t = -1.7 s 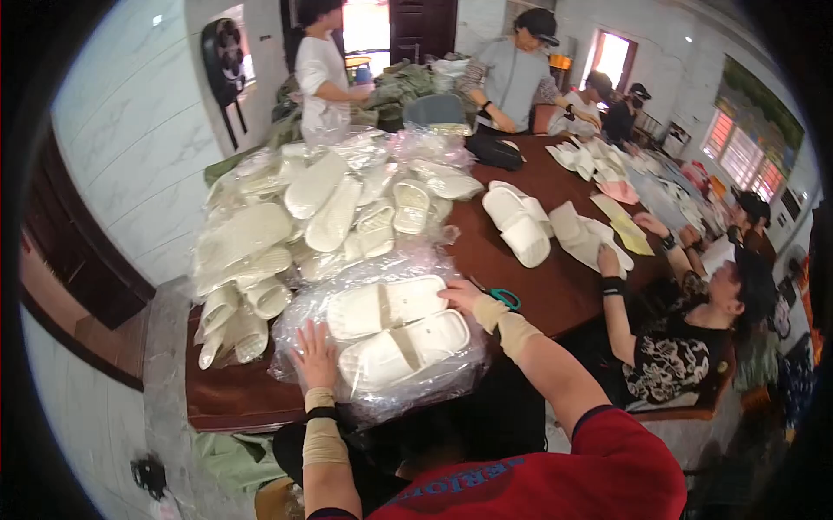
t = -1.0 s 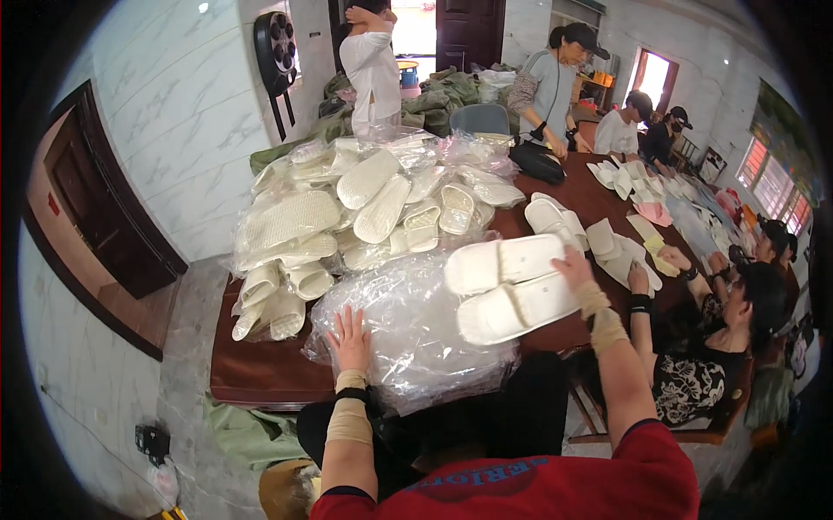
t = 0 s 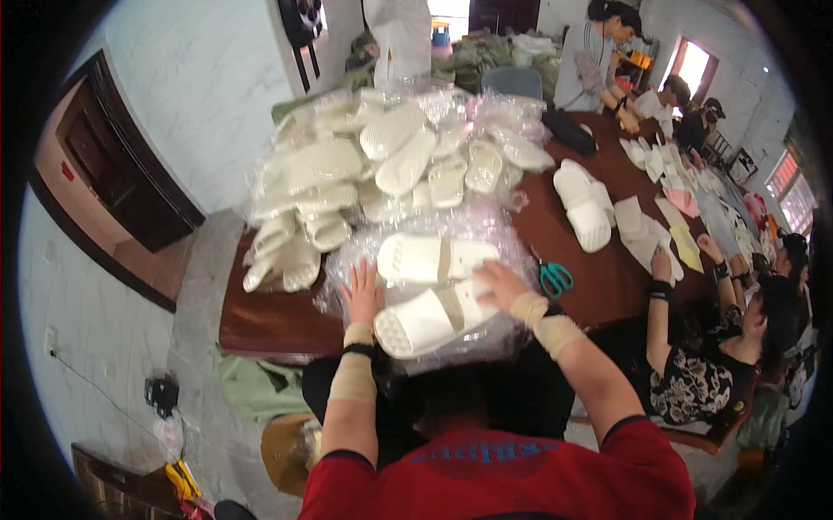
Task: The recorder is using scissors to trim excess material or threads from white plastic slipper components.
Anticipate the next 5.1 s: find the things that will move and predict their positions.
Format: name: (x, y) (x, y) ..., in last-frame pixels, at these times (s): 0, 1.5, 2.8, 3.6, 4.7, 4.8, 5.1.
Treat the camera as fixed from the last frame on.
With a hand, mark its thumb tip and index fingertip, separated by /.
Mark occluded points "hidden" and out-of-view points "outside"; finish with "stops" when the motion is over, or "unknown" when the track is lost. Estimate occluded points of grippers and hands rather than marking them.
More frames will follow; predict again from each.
teal-handled scissors: (551, 273) (550, 278) (419, 283) (538, 273) stops
white slipper: (436, 316) (442, 312) (442, 312) (442, 312) (447, 317) (447, 322) (500, 270)
left hand: (379, 291)/(374, 264) (380, 286)/(377, 282) (383, 282)/(382, 280) (255, 418)/(255, 416) (396, 289)/(393, 272) (395, 288)/(392, 271) unknown
right hand: (481, 299)/(475, 269) (554, 291)/(559, 269) (437, 290)/(426, 266) (542, 265)/(546, 263) (446, 313)/(444, 306) (450, 314)/(449, 308) (504, 296)/(508, 283)

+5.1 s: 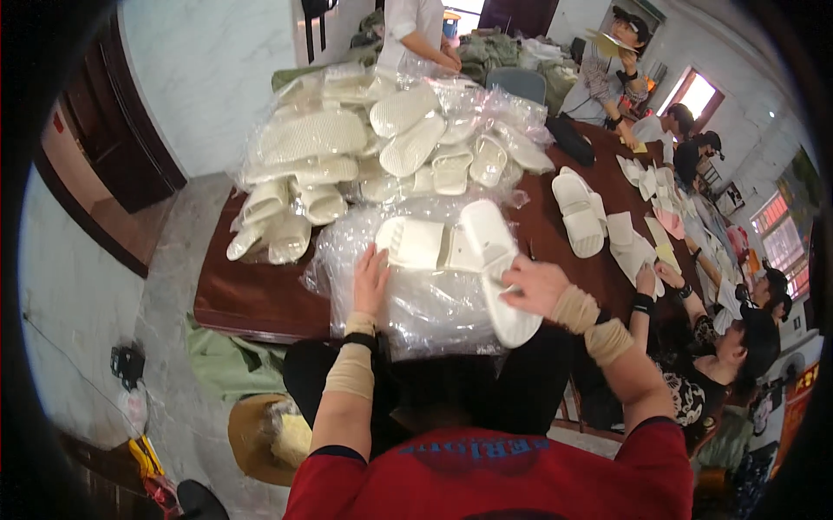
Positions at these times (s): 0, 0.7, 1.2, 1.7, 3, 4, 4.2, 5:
white slipper: (436, 253) (467, 239) (467, 239) (453, 241) (562, 213) stops
white slipper: (500, 270) (400, 245) (505, 264) (470, 263) (555, 189) stops
white slipper: (321, 203) (321, 203) (321, 203) (321, 203) (321, 203) (321, 203) (321, 203) (284, 236)
white slipper: (265, 200) (265, 200) (265, 200) (265, 200) (265, 200) (265, 200) (265, 200) (237, 243)
clear plastic bag: hidden hidden hidden hidden hidden (299, 207) (299, 207) (261, 246)
right hand: (502, 297)/(506, 284) (425, 271)/(420, 268) (520, 283)/(519, 282) (461, 282)/(459, 280) (490, 261)/(489, 233) (466, 267)/(464, 250) (464, 283)/(456, 266) (456, 284)/(449, 263)

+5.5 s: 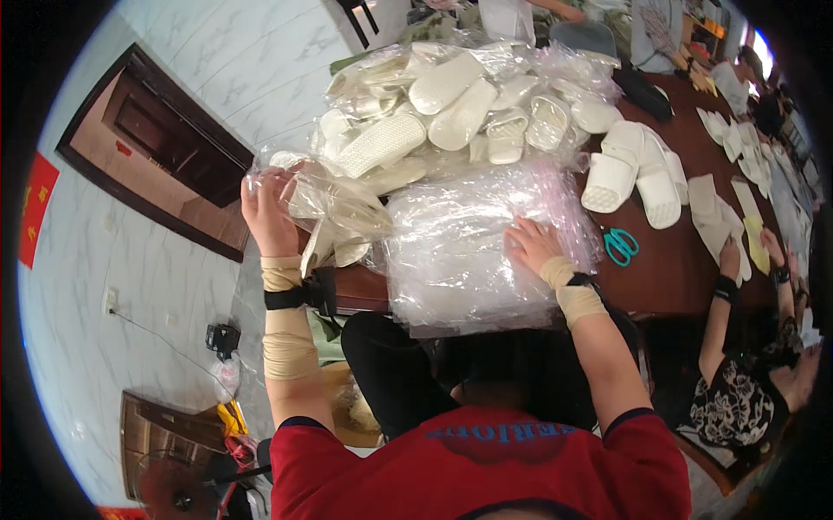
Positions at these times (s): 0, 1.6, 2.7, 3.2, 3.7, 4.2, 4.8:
white slipper: (345, 205) (543, 223) (528, 228) (518, 225) (525, 216) (527, 221) (510, 225)
white slipper: (310, 195) (509, 272) (527, 271) (541, 267) (534, 268) (536, 270) (532, 282)
clear plastic bag: (321, 201) (507, 243) (498, 251) hidden hidden hidden hidden
right hand: (518, 253)/(512, 232) (593, 206)/(588, 202) (577, 251)/(582, 253) (591, 229)/(599, 233) (581, 230)/(593, 191) (589, 227)/(597, 200) (583, 260)/(574, 241)

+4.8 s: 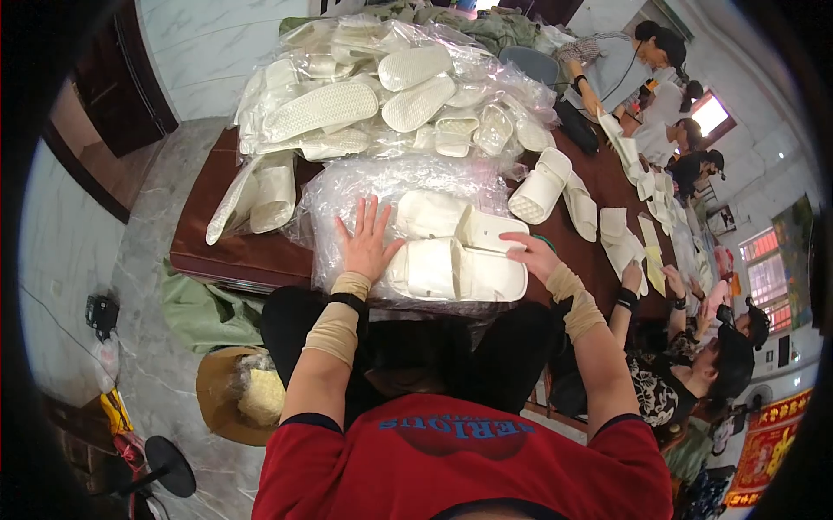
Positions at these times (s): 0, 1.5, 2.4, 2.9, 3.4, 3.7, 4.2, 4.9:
teal-handled scissors: (545, 242) hidden (525, 254) (521, 252) (525, 247) (515, 233) (482, 238) (486, 247)
white slipper: (457, 272) (436, 262) stops
left hand: (402, 241)/(388, 206) (389, 239)/(385, 208) (354, 211)/(356, 199) (460, 254)/(449, 238) (444, 241)/(449, 229) (438, 221)/(433, 210) (447, 219)/(436, 212) (439, 215)/(429, 210)
right hand: (512, 256)/(504, 238) (521, 243)/(524, 229) (532, 262)/(537, 246) (515, 247)/(514, 230) (516, 247)/(516, 228) (500, 245)/(515, 219) (474, 253)/(476, 226) (472, 261)/(479, 234)

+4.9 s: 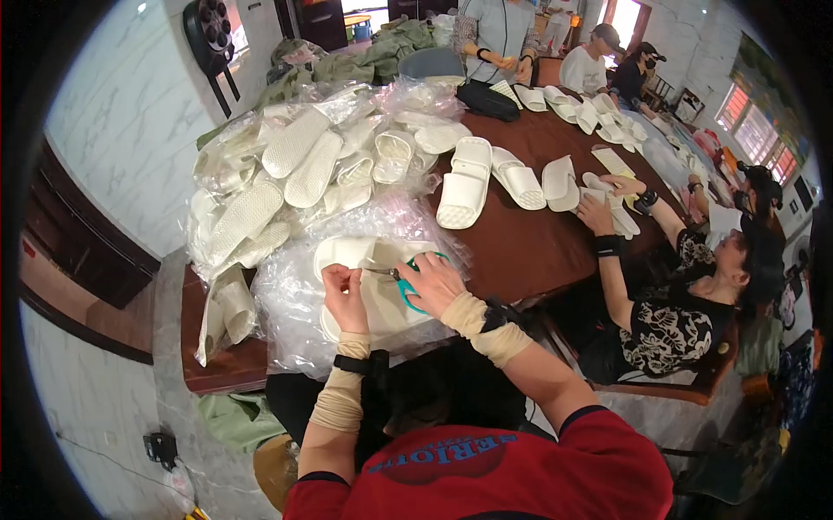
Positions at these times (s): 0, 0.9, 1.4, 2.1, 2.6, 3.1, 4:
teal-handled scissors: (405, 281) (410, 265) (489, 268) (490, 261) stops
white slipper: (371, 257) (371, 257) (371, 257) (371, 257) (371, 257) (371, 257) (351, 237)
white slipper: (384, 309) (384, 309) (384, 309) (384, 309) (384, 309) (453, 282) (390, 255)
left hand: (358, 270)/(347, 271) (344, 273)/(334, 273) (174, 439)/(168, 435) (233, 447)/(221, 453) (330, 299)/(321, 279) (337, 303)/(326, 276) (335, 308)/(330, 281)
right hand: (410, 294)/(403, 268) (418, 271)/(413, 252) (487, 250)/(492, 245) (458, 282)/(456, 273) (391, 297)/(391, 293) (456, 307)/(447, 292) (401, 270)/(391, 258)

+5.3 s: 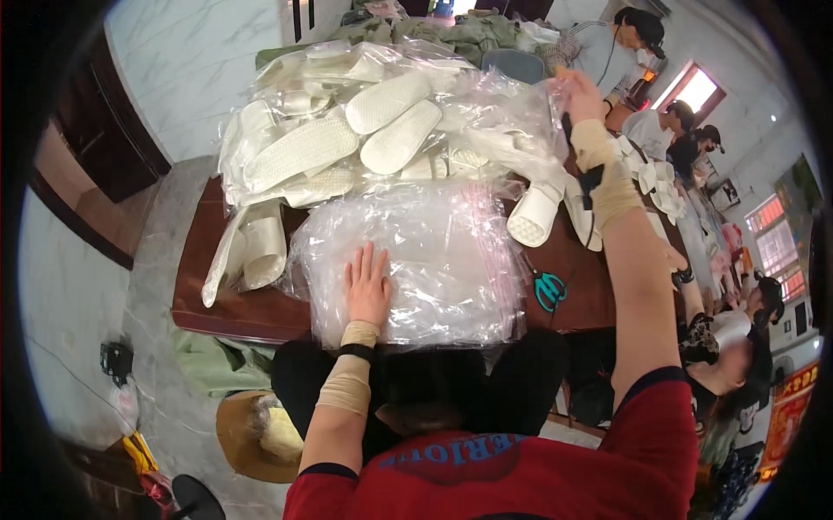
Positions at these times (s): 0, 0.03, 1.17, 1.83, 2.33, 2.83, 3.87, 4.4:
white slipper: (488, 130) (488, 130) (388, 219) (390, 224) (371, 232) (410, 216) (424, 234) (619, 202)
white slipper: (527, 153) (530, 153) (435, 266) (436, 269) (410, 285) (438, 266) (447, 276) (591, 221)
clear plastic bag: (510, 123) (513, 123) (423, 242) (426, 249) (408, 260) (424, 253) (424, 262) (422, 263)
left hand: (381, 281)/(383, 252) (382, 279)/(384, 251) (393, 284)/(384, 255) (399, 284)/(389, 256) (376, 289)/(372, 266) (365, 286)/(368, 262) (363, 278)/(353, 250) unknown
right hand: (561, 80)/(550, 79) (566, 72)/(554, 70) (513, 233)/(498, 228) (478, 261)/(476, 244) (451, 260)/(442, 248) (472, 252)/(470, 239) (477, 246)/(477, 234) (628, 243)/(637, 240)

